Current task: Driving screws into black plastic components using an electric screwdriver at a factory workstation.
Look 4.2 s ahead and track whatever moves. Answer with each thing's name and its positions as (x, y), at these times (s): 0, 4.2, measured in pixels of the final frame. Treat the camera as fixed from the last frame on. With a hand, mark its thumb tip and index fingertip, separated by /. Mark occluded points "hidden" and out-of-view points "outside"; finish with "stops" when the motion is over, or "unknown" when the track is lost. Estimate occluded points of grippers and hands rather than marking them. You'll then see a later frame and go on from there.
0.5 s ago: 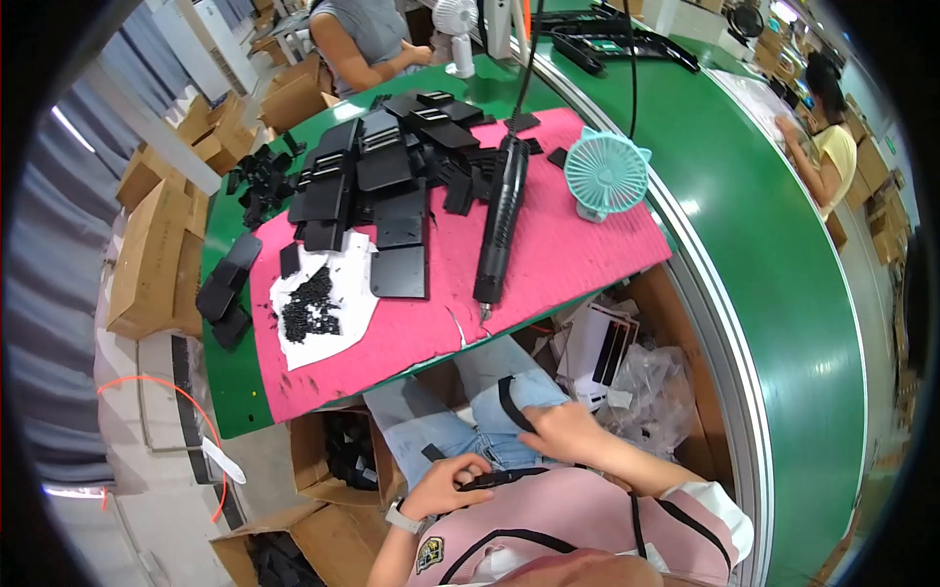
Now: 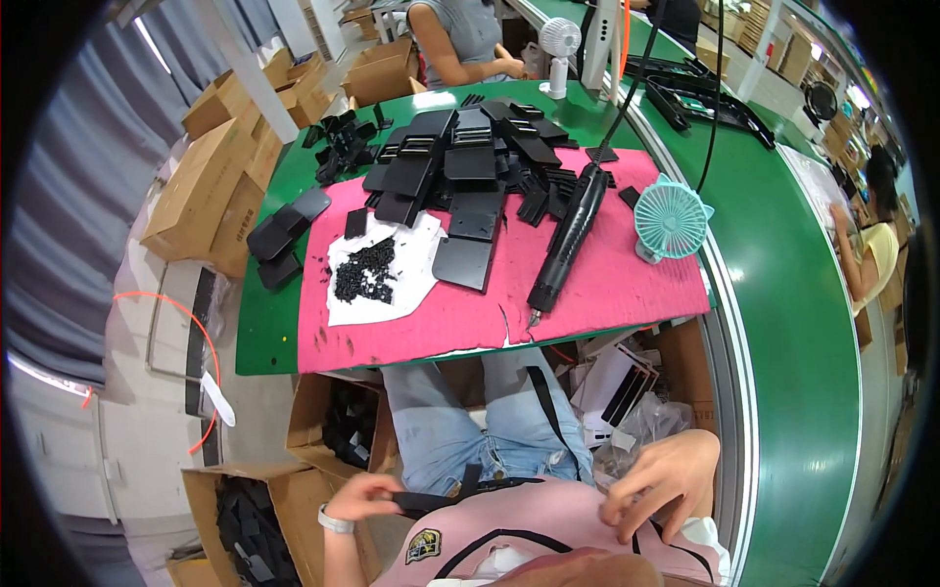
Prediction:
left hand: (397, 509)/(401, 498) (191, 575)/(137, 558)
right hand: (668, 541)/(625, 534) (581, 262)/(620, 222)

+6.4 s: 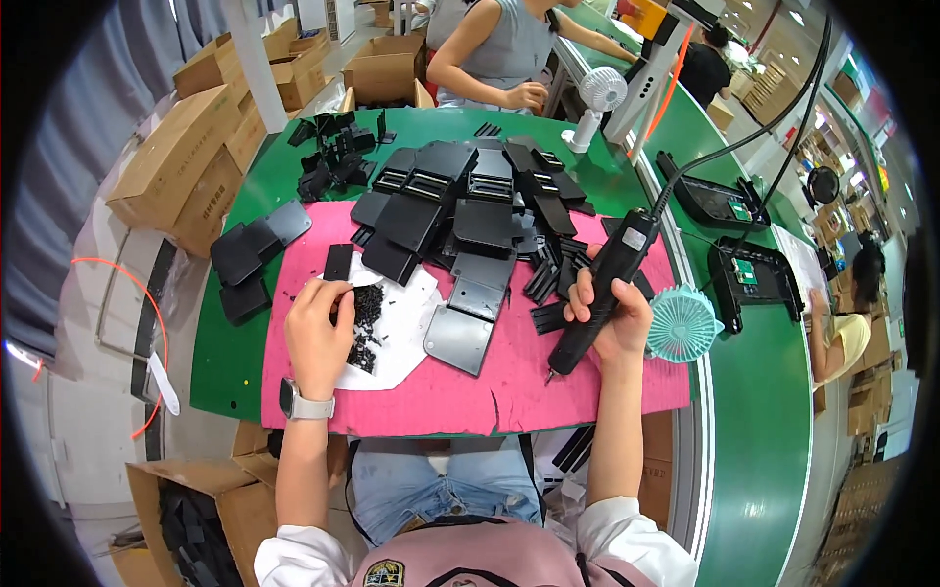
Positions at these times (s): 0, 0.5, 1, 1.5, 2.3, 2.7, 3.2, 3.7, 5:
black electric screwdriver: (602, 292) (632, 243) (603, 262) (576, 259) (518, 233) (504, 222) (561, 244) (626, 300) (593, 241)
black hinged plastic stand: (472, 308) (472, 308) (472, 308) (472, 308) (473, 324) (472, 327) (482, 321) (291, 375) hidden
left hand: (349, 296)/(345, 293) (385, 291)/(388, 285) (464, 331)/(466, 330) (462, 340)/(458, 331) (463, 300)/(456, 291) (463, 302)/(455, 293) (474, 307)/(459, 288) (312, 399)/(282, 389) (432, 231)/(395, 176)
right hand: (621, 277)/(592, 245) (652, 251)/(616, 188) (651, 269)/(621, 220) (614, 242)/(586, 207) (465, 247)/(482, 216) (443, 251)/(457, 223) (501, 273)/(516, 229) (722, 289)/(687, 239) (559, 235)/(567, 220)

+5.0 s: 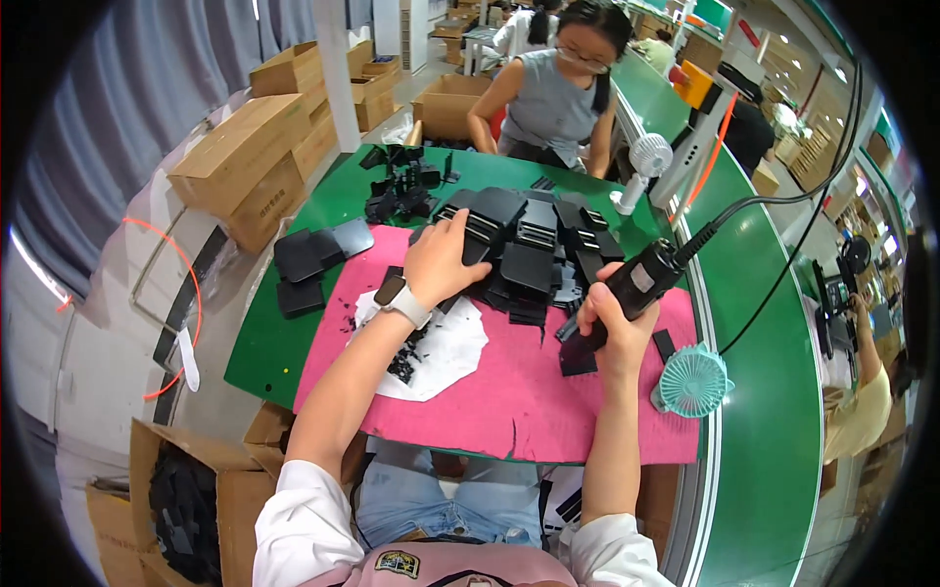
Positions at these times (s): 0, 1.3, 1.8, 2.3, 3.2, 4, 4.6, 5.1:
black electric screwdriver: (624, 293) (686, 392) (590, 331) (531, 361) (533, 363) (480, 374) (510, 370) (527, 377)
black hinged plastic stand: (477, 232) (502, 378) stops
left hand: (486, 268)/(459, 214) (581, 375)/(585, 353) (595, 424)/(603, 390) (563, 425)/(557, 412) (558, 445)/(547, 434) (509, 446)/(494, 440) (525, 437)/(510, 428) (504, 443)/(496, 425)
right hand: (596, 285)/(605, 273) (702, 449)/(679, 406) (545, 380)/(565, 327) outside (629, 534)/(606, 515) outside unknown

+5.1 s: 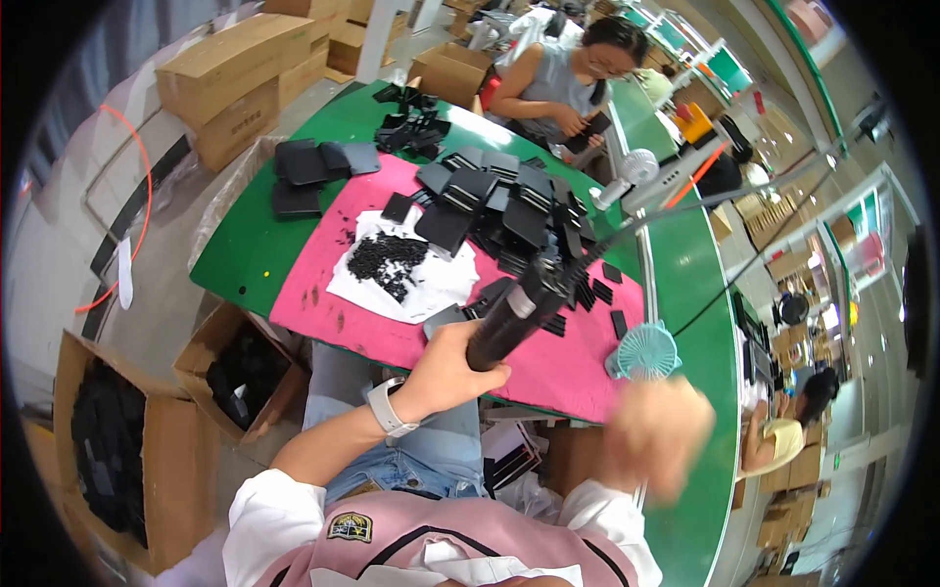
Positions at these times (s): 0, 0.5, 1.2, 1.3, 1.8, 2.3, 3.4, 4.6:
black electric screwdriver: (517, 313) (554, 383) (574, 327) (570, 327) (593, 330) (593, 330) (574, 337) (622, 313)
small black ribbed cover plate: (554, 324) (554, 324) (554, 324) (554, 324) (527, 315) (492, 302) stops
left hand: (496, 368)/(486, 353) (534, 406)/(535, 383) (469, 305)/(466, 297) (467, 303)/(465, 297) (453, 305)/(453, 294) (455, 296)/(457, 291) (395, 255)/(389, 246) (468, 311)/(475, 305)
right hand: (666, 471)/(653, 457) (546, 404)/(533, 330) (575, 297)/(612, 282) (572, 298)/(616, 282) (548, 321)/(542, 300) (499, 330)/(508, 315) (577, 310)/(617, 311) (671, 343)/(657, 287)

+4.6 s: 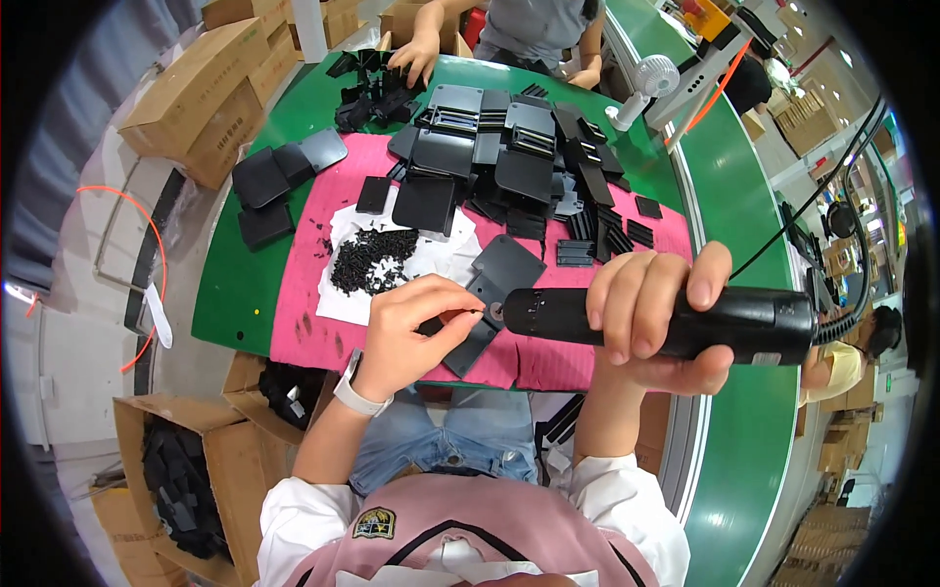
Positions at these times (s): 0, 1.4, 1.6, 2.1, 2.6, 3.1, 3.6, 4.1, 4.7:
black electric screwdriver: (654, 320) (625, 299) (612, 303) (601, 287) (637, 281) (618, 294) (609, 280) (586, 243) (549, 224)
small black ribbed cover plate: (489, 293) (491, 300) (489, 298) (486, 297) (482, 295) (482, 295) (482, 295) (487, 301) (415, 315)
left hand: (468, 313)/(474, 305) (462, 300)/(457, 293) (463, 302)/(457, 295) (463, 301)/(456, 297) (462, 292)/(457, 289) (461, 317)/(467, 304) (468, 335)/(468, 302) (469, 292)/(462, 272) (469, 290)/(450, 269)
right hand: (718, 386)/(703, 291) (619, 319)/(606, 264) (553, 329)/(569, 282) (544, 308)/(557, 275) (710, 294)/(661, 239) (703, 308)/(660, 257) (679, 268)/(638, 231) (564, 251)/(552, 212) (485, 261)/(493, 222)

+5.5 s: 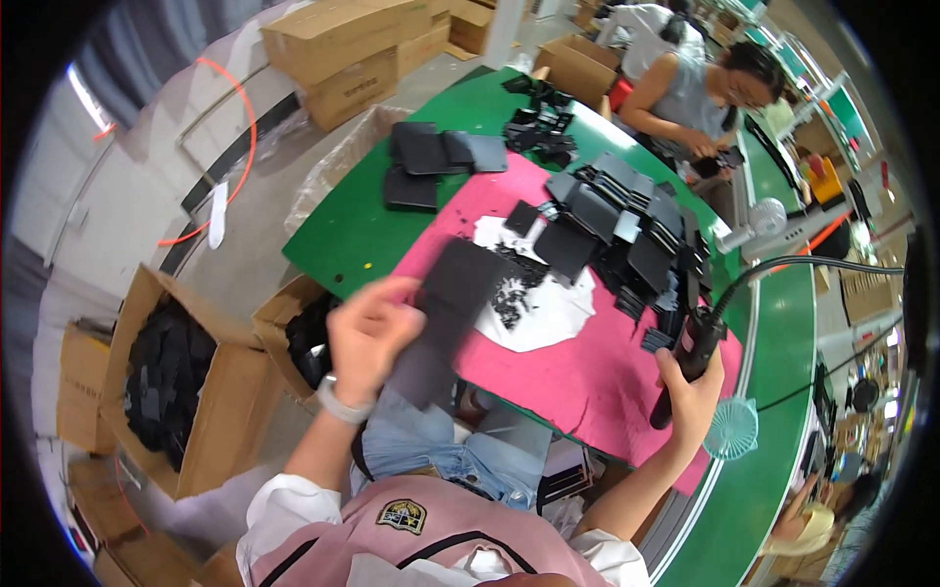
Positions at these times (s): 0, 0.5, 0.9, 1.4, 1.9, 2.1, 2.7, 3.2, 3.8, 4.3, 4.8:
black electric screwdriver: (687, 364) (686, 349) (702, 355) (711, 375) (711, 375) (711, 375) (711, 375) (711, 375) (701, 369) (695, 363) (718, 369)
black hinged plastic stand: (605, 197) (605, 197) (605, 197) (597, 185) (578, 204) (589, 216) (584, 348) stops
small black ribbed cover plate: hidden hidden hidden hidden (649, 323) (654, 301) (600, 350) (592, 348) stops
left hand: (417, 315)/(409, 283) (165, 374)/(170, 370) (428, 193)/(427, 185) (599, 186)/(569, 160) (577, 190)/(564, 172) (582, 205)/(586, 178) (570, 337)/(592, 315) (574, 338)/(584, 319) (499, 272)/(495, 267) (515, 267)/(508, 261) (523, 265)/(517, 266)
right hand: (663, 355)/(688, 325) (669, 341)/(712, 323) (674, 355)/(723, 343) (647, 351)/(651, 321) (654, 332)/(663, 319) (658, 325)/(670, 316) (612, 377)/(622, 369) (608, 372)/(614, 361) (694, 357)/(729, 343) (691, 345)/(729, 346) (716, 367)/(717, 325)

